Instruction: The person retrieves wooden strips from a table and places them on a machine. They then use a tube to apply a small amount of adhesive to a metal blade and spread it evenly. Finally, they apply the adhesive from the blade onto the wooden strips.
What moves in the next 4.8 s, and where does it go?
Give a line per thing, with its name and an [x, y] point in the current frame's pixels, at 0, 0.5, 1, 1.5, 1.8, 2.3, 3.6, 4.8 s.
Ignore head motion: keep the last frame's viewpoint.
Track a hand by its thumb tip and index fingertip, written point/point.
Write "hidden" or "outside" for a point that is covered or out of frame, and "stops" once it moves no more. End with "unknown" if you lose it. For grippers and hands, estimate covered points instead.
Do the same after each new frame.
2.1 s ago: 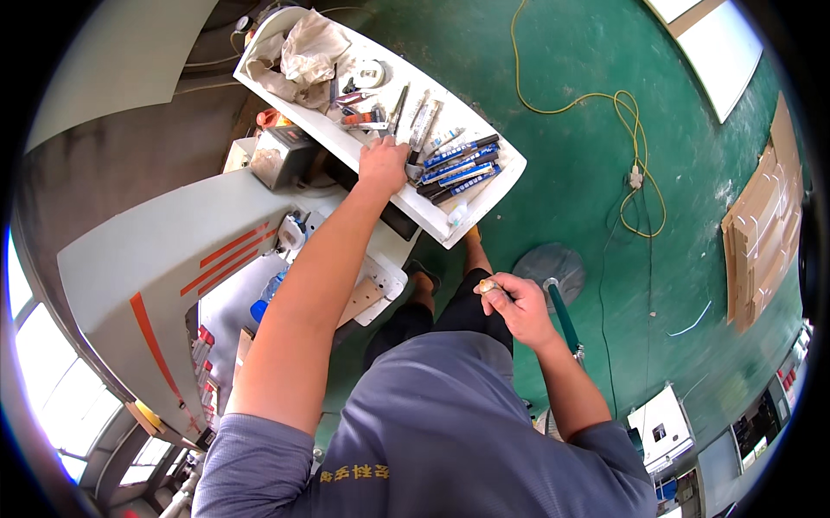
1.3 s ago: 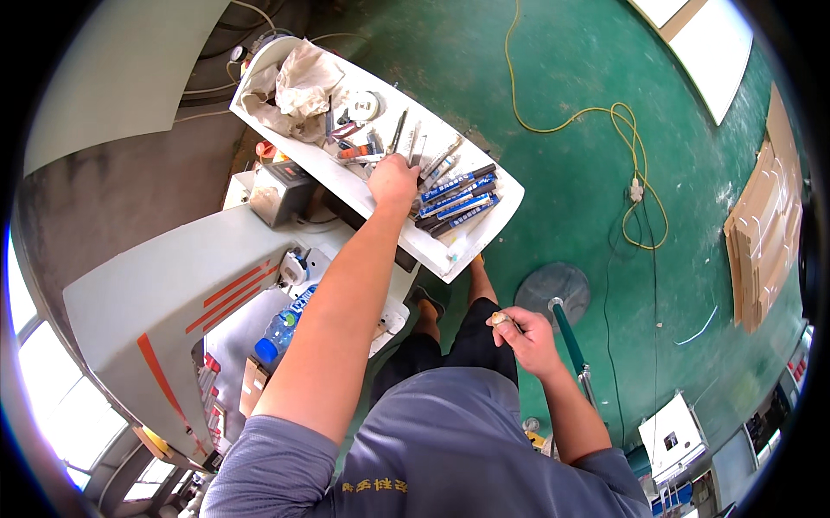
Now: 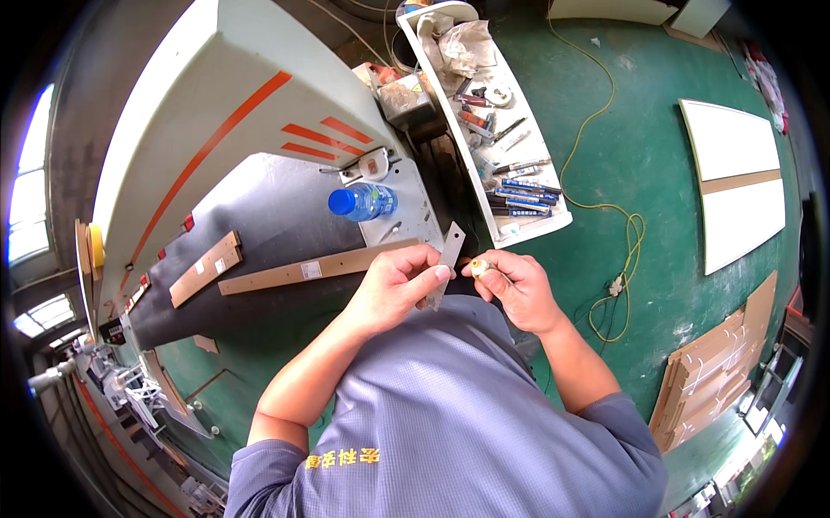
flat metal blade: [445, 262] [430, 283] [433, 287] [436, 293] [435, 296] [438, 297] [429, 277] [379, 260]
left hand: [446, 269]/[442, 282] [446, 285]/[439, 286] [446, 286]/[442, 282] [447, 290]/[448, 284] [449, 291]/[445, 286] [451, 293]/[446, 287] [445, 272]/[446, 287] [387, 242]/[396, 257]
right hand: [479, 273]/[470, 272] [472, 276]/[470, 275] [474, 277]/[471, 280] [480, 291]/[477, 292] [474, 278]/[470, 289] [478, 282]/[477, 293] [466, 273]/[490, 281] [471, 267]/[478, 258]

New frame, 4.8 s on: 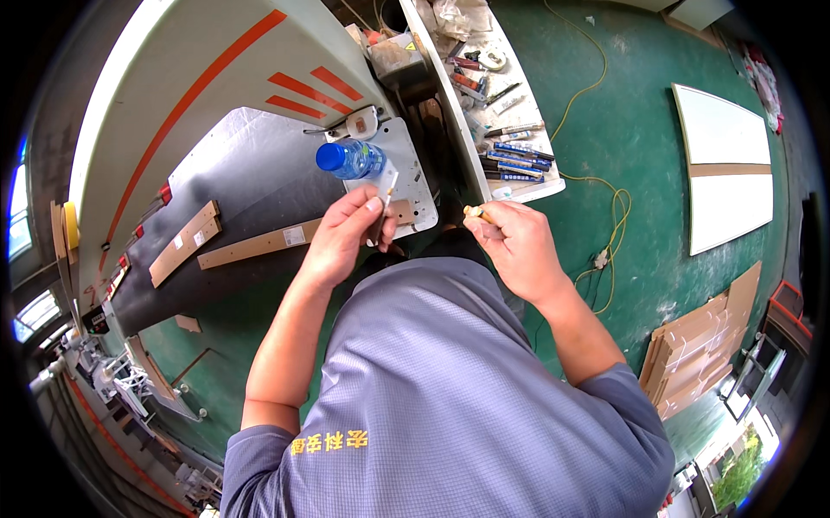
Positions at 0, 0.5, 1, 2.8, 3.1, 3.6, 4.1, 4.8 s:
small yellow-brown tube: [477, 212] [476, 219] [482, 232] [462, 222] [522, 137] [508, 120] stops
white adhesive tube: [508, 105] [508, 105] [508, 105] [508, 105] [508, 105] [508, 105] [495, 114] [478, 195]
flat metal blade: [384, 205] [377, 192] [410, 186] [410, 186] [410, 186] [381, 212] [386, 211] [393, 208]
flat metal blade: hidden hidden hidden hidden hidden hidden [521, 106] [493, 190]
left hand: [379, 199]/[389, 215] [382, 200]/[376, 189] [410, 200]/[406, 197] [437, 229]/[437, 214] [412, 229]/[400, 188] [362, 233]/[369, 237] [365, 226]/[368, 228] [385, 217]/[386, 215]
right hand: [470, 226]/[477, 217] [456, 226]/[462, 205] [460, 237]/[470, 217] [446, 236]/[445, 227] [504, 134]/[507, 141] [508, 102]/[520, 110] [511, 102]/[497, 95] [482, 194]/[471, 196]

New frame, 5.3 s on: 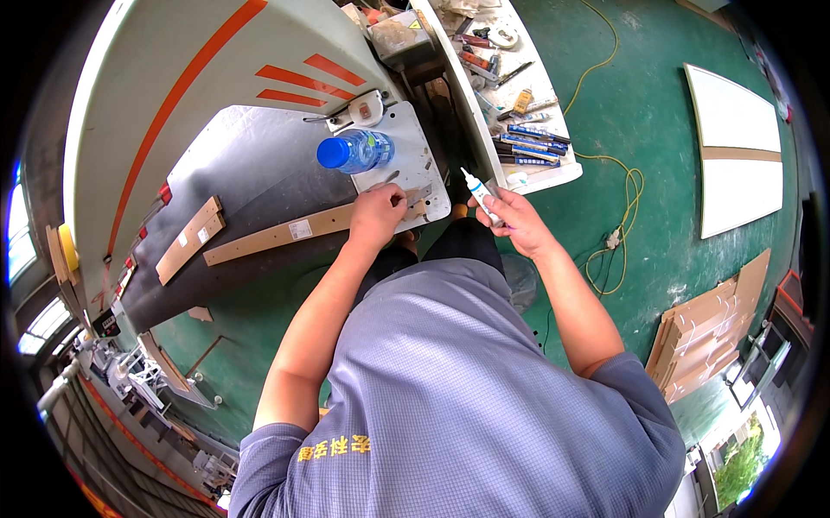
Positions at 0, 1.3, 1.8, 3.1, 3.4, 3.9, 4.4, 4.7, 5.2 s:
white adhesive tube: [481, 196] [437, 232] [463, 228] [459, 232] [450, 240] [446, 244] [446, 249] [446, 248] [440, 241]
flat metal blade: [414, 197] [409, 201] [407, 198] [388, 222] [399, 245] [406, 249] [405, 253] [407, 253] [397, 259]
flat metal blade: [495, 193] [448, 240] hidden hidden hidden hidden hidden hidden hidden
left hand: [402, 203]/[401, 198] [410, 218]/[398, 248] [395, 211]/[393, 207] [382, 240]/[379, 260] [390, 258]/[383, 278] [395, 273]/[386, 283] [395, 277]/[389, 288] [395, 278]/[389, 288] [389, 272]/[384, 294]
right hand: [484, 196]/[472, 205] [451, 242]/[450, 228] [454, 238]/[451, 231] [449, 247]/[442, 240] [440, 258]/[436, 250] [434, 271]/[430, 252] [431, 275]/[431, 257] [432, 274]/[432, 257] [434, 258]/[440, 250]

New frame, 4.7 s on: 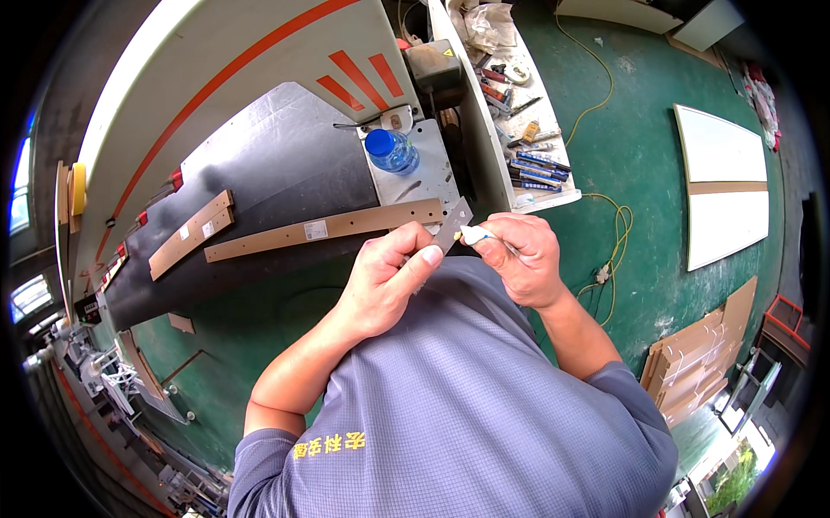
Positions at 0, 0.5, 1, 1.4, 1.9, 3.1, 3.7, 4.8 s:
white adhesive tube: [479, 234] [471, 232] [431, 253] [444, 234] [425, 238] [446, 229] [443, 242] hidden
flat metal blade: [449, 231] [439, 236] [426, 204] [450, 195] [436, 186] [453, 182] [430, 188] [366, 250]
flat metal blade: hidden hidden hidden [466, 249] [449, 256] [467, 246] [475, 244] [427, 256]
left hand: [437, 253]/[426, 267] [432, 246]/[421, 272] [417, 218]/[427, 215] [387, 216]/[393, 200] [400, 232]/[397, 224] [437, 231]/[421, 198] [418, 195]/[424, 194] [357, 277]/[359, 262]
right hand: [472, 250]/[470, 237] [469, 241]/[474, 234] [435, 265]/[428, 255] [439, 249]/[440, 233] [435, 250]/[434, 230] [452, 241]/[455, 225] [453, 260]/[443, 244] [431, 266]/[430, 242]

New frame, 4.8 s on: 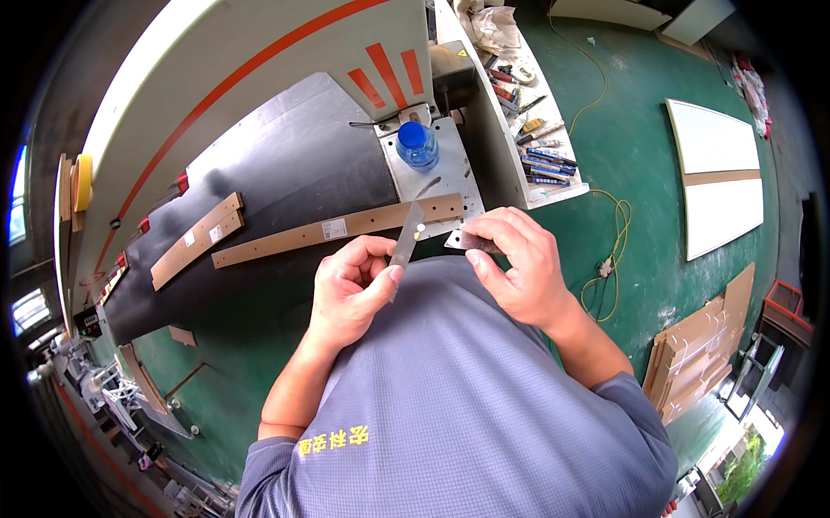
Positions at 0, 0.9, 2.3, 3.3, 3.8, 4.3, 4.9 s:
flat metal blade: [406, 240] [386, 250] [381, 255] [377, 247] [382, 250] [378, 254] [385, 254]
flat metal blade: [471, 242] [416, 242] [419, 247] [415, 237] [415, 244] [422, 247] [413, 246]
left hand: [398, 267]/[398, 252] [376, 281]/[373, 264] [369, 274]/[381, 263] [361, 265]/[377, 257] [368, 268]/[381, 257] [360, 261]/[379, 261] [372, 271]/[382, 261]
right hand: [474, 252]/[474, 228] [438, 252]/[429, 238] [434, 260]/[425, 241] [431, 252]/[420, 231] [428, 256]/[418, 233] [430, 255]/[421, 234] [434, 254]/[424, 240]

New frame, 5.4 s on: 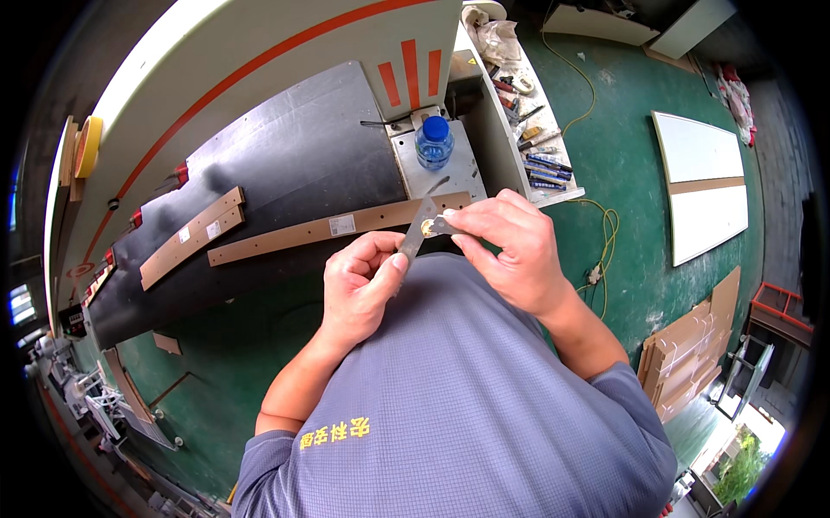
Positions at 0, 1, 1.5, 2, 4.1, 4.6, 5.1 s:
flat metal blade: [447, 227] [450, 224] [452, 224] [455, 229] [467, 230] [466, 228] [453, 232]
right hand: [463, 236]/[457, 218] [464, 237]/[457, 215] [470, 238]/[461, 216] [473, 239]/[462, 218] [467, 240]/[463, 217] [470, 239]/[467, 215] [472, 235]/[467, 231]

